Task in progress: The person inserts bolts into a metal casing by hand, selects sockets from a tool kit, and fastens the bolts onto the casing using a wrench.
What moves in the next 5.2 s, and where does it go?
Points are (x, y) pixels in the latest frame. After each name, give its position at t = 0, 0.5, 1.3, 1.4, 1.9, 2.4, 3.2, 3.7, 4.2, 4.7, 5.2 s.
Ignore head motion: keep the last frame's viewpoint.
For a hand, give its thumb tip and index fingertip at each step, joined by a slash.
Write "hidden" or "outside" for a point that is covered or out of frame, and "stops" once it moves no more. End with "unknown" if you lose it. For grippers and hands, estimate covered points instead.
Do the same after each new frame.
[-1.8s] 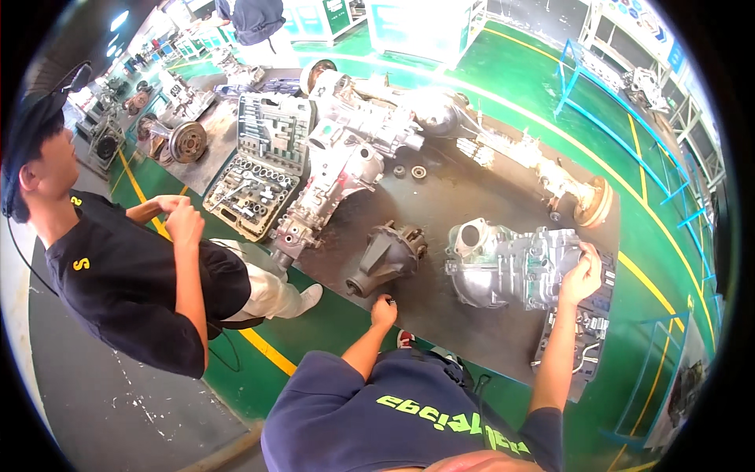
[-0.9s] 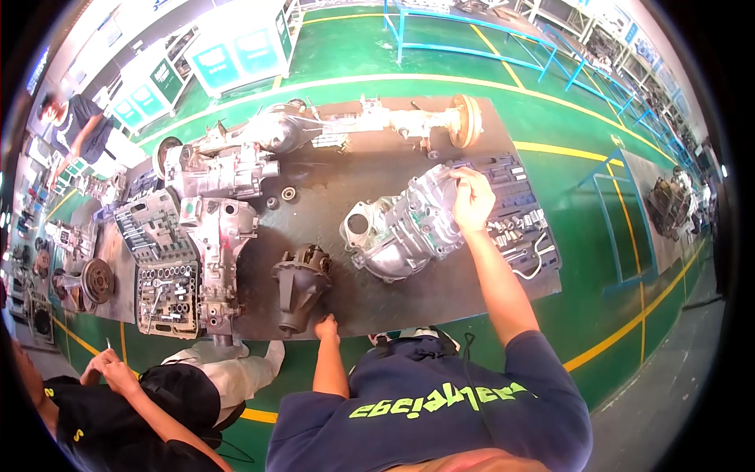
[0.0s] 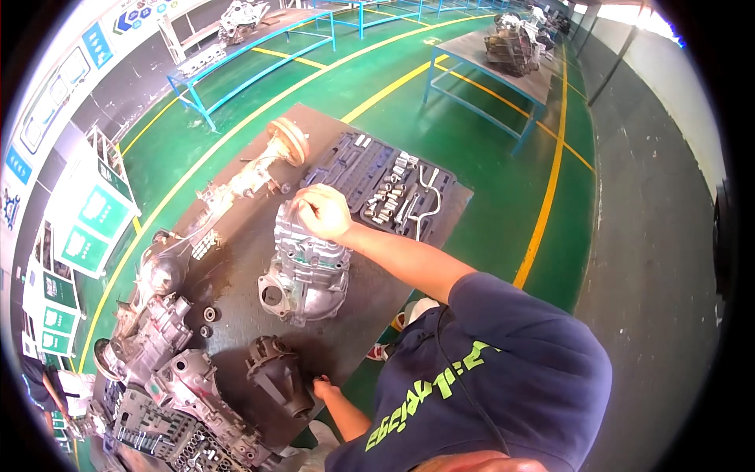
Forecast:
silver gearbox casing: (307, 262) (308, 258) (310, 251) (310, 251) (327, 226) (327, 226) (307, 263) (302, 268) (309, 270) (305, 272) (300, 270)
left hand: (314, 377)/(316, 376) (318, 377)/(318, 376) (318, 359)/(318, 360) (315, 341)/(313, 339) (297, 215)/(282, 214) (300, 223)/(289, 212) (304, 222)/(288, 215) (307, 220)/(286, 217) (310, 211)/(296, 212) (317, 213)/(303, 206) (317, 208)/(303, 204)
right hand: (304, 203)/(302, 206) (306, 199)/(301, 202) (375, 171)/(358, 177) (382, 186)/(375, 192) (426, 206)/(427, 215) (417, 203)/(418, 211) (344, 248)/(334, 247) (331, 255)/(322, 254) (322, 252)/(321, 260) (321, 250)/(320, 254) (322, 240)/(316, 241)

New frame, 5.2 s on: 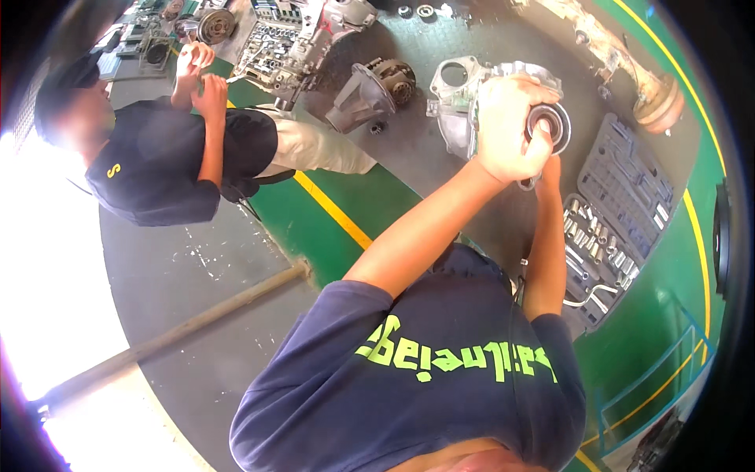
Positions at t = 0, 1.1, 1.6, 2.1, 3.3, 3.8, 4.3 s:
silver gearbox casing: (493, 109) (513, 129) (506, 123) (501, 120) stops
chrome socket: (590, 244) (590, 244) (588, 243) (605, 282) (608, 323) (576, 292) (564, 300)
left hand: (549, 127)/(551, 103) (514, 92)/(522, 71) (518, 100)/(523, 68) (578, 199)/(580, 159) (584, 323)/(604, 305) (566, 286)/(579, 264) (552, 304)/(573, 285)
right hand: (535, 138)/(535, 130) (588, 277)/(592, 274) (581, 248)/(592, 241) (590, 288)/(610, 272) (589, 330)/(620, 306) (568, 300)/(574, 279) (563, 302)/(558, 279)

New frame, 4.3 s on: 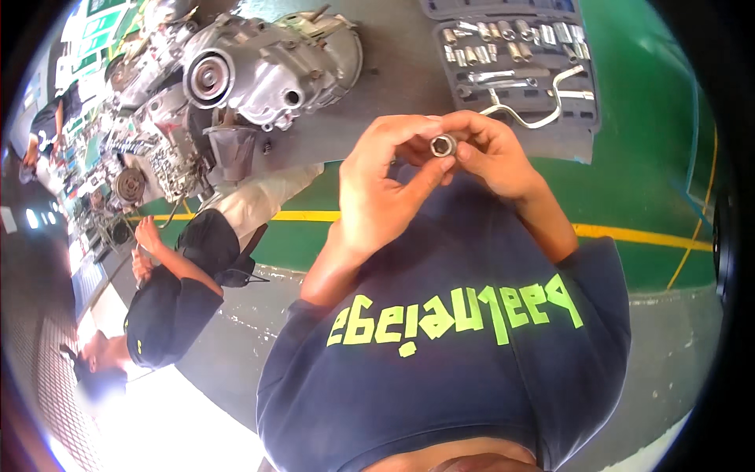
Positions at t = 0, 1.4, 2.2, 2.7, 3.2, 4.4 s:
chrome socket: (442, 146) (303, 73) (374, 66) (507, 61) (504, 49) (504, 49)
left hand: (441, 162)/(432, 122) (301, 138)/(297, 126) (271, 118)/(259, 108) (199, 66)/(197, 60) (202, 71)/(198, 60) (204, 72)/(200, 60)
right hand: (456, 146)/(431, 128) (323, 78)/(311, 60) (383, 77)/(382, 57) (501, 62)/(509, 60) (461, 49)/(461, 36) (481, 62)/(433, 17)

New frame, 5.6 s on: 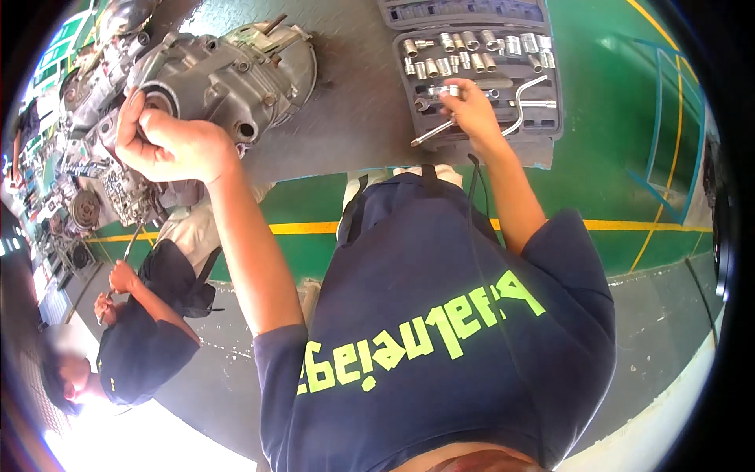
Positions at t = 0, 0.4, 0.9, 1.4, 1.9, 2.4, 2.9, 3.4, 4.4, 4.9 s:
silver gearbox casing: (224, 88) (234, 80) (232, 72) (244, 66) (248, 68) (250, 68) (244, 76) (239, 86) (247, 87) (244, 89)
chrome socket: (444, 91) (507, 78) (506, 72) (495, 69) (495, 69) (495, 69) hidden hidden hidden hidden
chrome socket: (550, 59) (550, 59) (550, 59) (550, 59) (550, 59) (551, 63) (550, 85) (582, 196) (571, 222) (567, 215)
left hand: (144, 114)/(139, 101) (141, 121)/(139, 107) (141, 125)/(139, 109) (141, 129)/(134, 118) (137, 131)/(135, 116) (136, 127)/(136, 113) (137, 122)/(134, 108) (140, 115)/(138, 100) (144, 107)/(142, 93) (145, 107)/(141, 92)
right hand: (443, 94)/(445, 85) (495, 77)/(506, 74) (498, 68)/(504, 66) (520, 78)/(529, 76) (546, 72)/(547, 71) (536, 64)/(543, 67) (540, 101)/(551, 91) (594, 240)/(555, 108) (538, 251)/(587, 166) (606, 215)/(562, 162)

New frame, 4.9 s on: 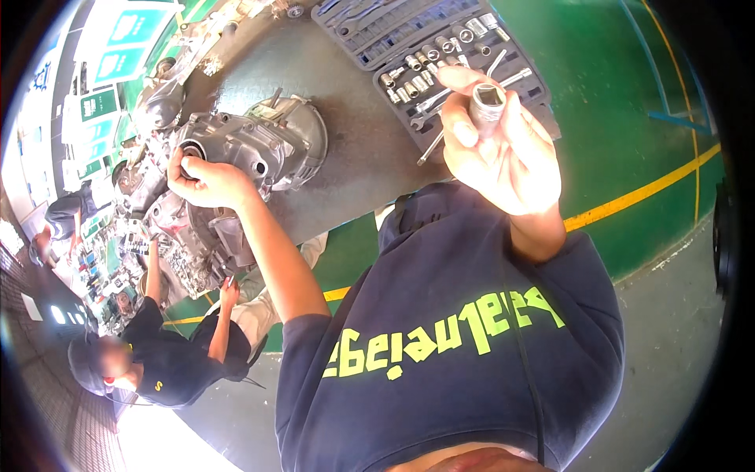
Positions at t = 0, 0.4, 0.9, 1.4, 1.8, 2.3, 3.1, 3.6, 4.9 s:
silver gearbox casing: (254, 144) (254, 145) (255, 145) (247, 143) (237, 163) (240, 157) (256, 149) (252, 150) (249, 147)
chrome socket: (486, 109) (496, 120) (445, 83) hidden hidden hidden (384, 137) (383, 130) (451, 117)
right hand: (527, 85)/(437, 68) (526, 93)/(424, 85) (449, 77)/(423, 76) (499, 48)/(505, 46) (503, 28)/(512, 26) (519, 31)/(522, 27) (416, 101)/(366, 100) (419, 100)/(381, 93) (443, 123)/(456, 116)

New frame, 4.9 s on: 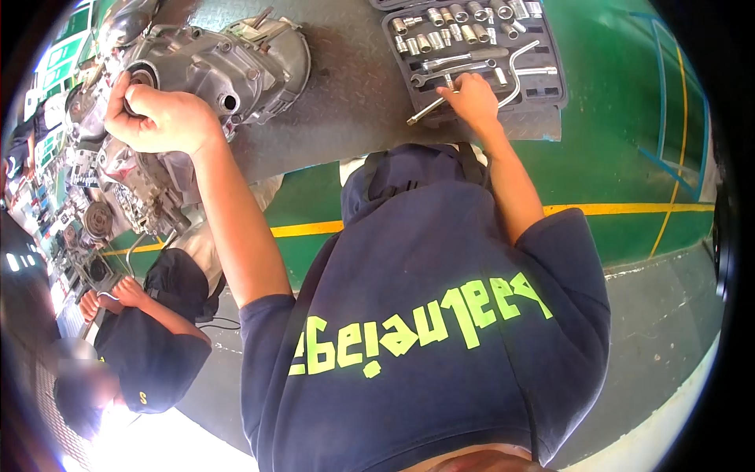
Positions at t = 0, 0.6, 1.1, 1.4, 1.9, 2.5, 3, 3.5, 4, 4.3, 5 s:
chrome combination wrench: (452, 71) (452, 71) (452, 71) (452, 71) (449, 71) (455, 67) (405, 107) (353, 181) (267, 224) (251, 236) (258, 139)
left hand: (130, 94)/(130, 82) (130, 94)/(129, 82) (128, 98)/(129, 83) (130, 94)/(129, 80) (130, 94)/(129, 82) (131, 92)/(129, 80) (215, 118)/(193, 106) (284, 169)/(270, 139) (251, 206)/(232, 185) (271, 214)/(259, 201) (245, 158)/(237, 145)
right hand: (446, 87)/(461, 83) (462, 79)/(465, 70) (485, 74)/(477, 64) (481, 72)/(480, 64) (483, 74)/(481, 62) (491, 68)/(487, 59) (486, 109)/(477, 108) (470, 141)/(457, 140) (392, 166)/(385, 165) (330, 206)/(336, 208) (321, 139)/(334, 130)

